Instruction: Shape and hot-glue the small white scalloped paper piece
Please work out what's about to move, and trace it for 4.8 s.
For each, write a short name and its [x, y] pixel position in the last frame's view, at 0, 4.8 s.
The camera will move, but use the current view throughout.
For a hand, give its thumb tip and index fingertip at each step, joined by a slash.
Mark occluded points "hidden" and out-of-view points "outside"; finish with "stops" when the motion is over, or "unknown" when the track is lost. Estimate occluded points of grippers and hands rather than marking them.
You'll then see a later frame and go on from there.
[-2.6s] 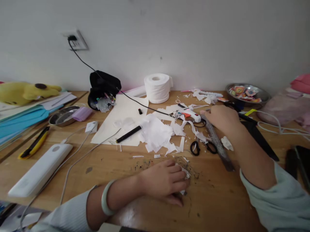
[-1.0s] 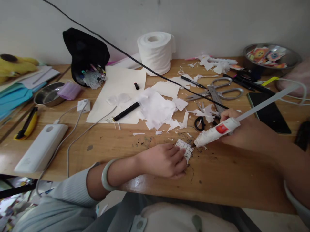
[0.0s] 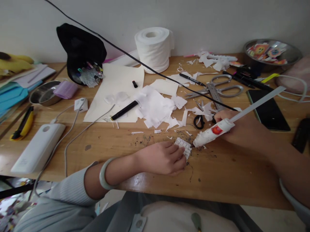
right hand: [216, 129]/[221, 128] [212, 128]/[211, 128]

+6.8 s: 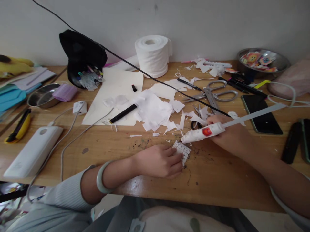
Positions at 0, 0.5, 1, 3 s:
white hot glue gun: [204, 133] [201, 135] [202, 135] [209, 136]
right hand: [207, 129]/[205, 130] [207, 130]/[204, 131] [210, 131]/[208, 132] [215, 132]/[215, 134]

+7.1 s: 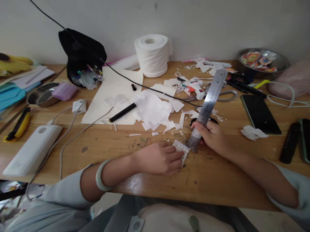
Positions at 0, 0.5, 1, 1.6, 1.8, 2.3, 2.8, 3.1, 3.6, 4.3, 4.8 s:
steel ruler: [208, 109] [206, 109] [204, 111] [202, 111] [201, 110] [204, 111] stops

